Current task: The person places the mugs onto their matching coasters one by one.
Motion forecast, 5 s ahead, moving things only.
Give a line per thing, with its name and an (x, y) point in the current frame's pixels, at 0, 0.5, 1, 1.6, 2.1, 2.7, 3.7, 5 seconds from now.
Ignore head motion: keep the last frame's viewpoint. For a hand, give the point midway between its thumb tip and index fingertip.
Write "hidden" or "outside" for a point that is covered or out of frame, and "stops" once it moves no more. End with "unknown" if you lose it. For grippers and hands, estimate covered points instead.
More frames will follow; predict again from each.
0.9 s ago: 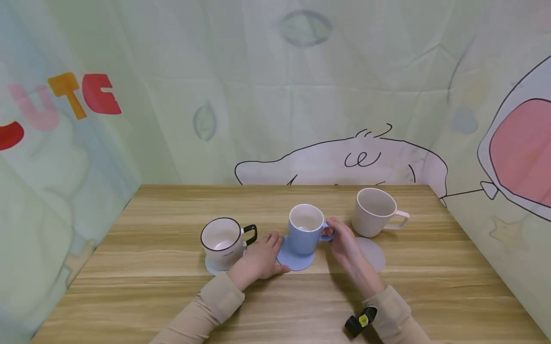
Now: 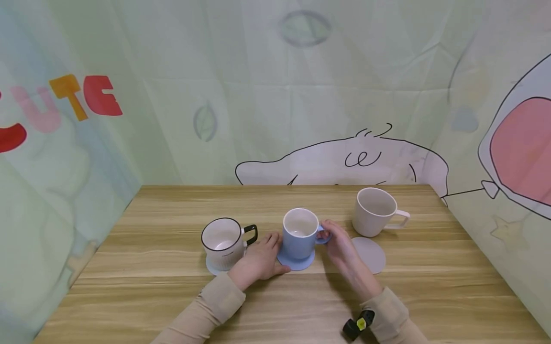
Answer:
right hand: (314, 228) (313, 230) (312, 231) (311, 232) (311, 233) (309, 233) (306, 231) (328, 217)

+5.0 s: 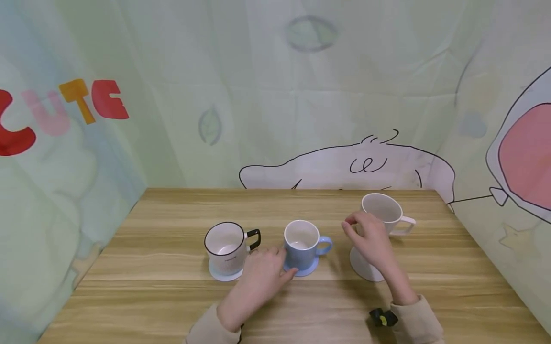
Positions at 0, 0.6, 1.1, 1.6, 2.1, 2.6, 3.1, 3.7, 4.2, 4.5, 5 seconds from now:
left hand: (279, 262) (288, 264) (297, 265) (307, 264) (317, 264) (327, 260) (335, 256) (342, 250) (348, 248) (352, 247) (356, 248)
right hand: (332, 222) (339, 219) (353, 215) (362, 212) (370, 211) (379, 210) (388, 208) (393, 209) stops

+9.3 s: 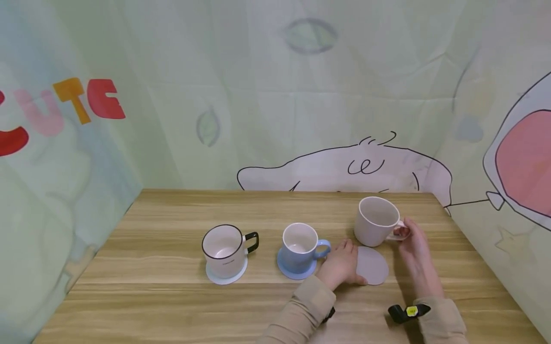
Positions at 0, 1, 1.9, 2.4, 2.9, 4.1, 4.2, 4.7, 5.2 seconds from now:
large beige mug: (376, 222) (375, 226) hidden hidden hidden (377, 250) stops

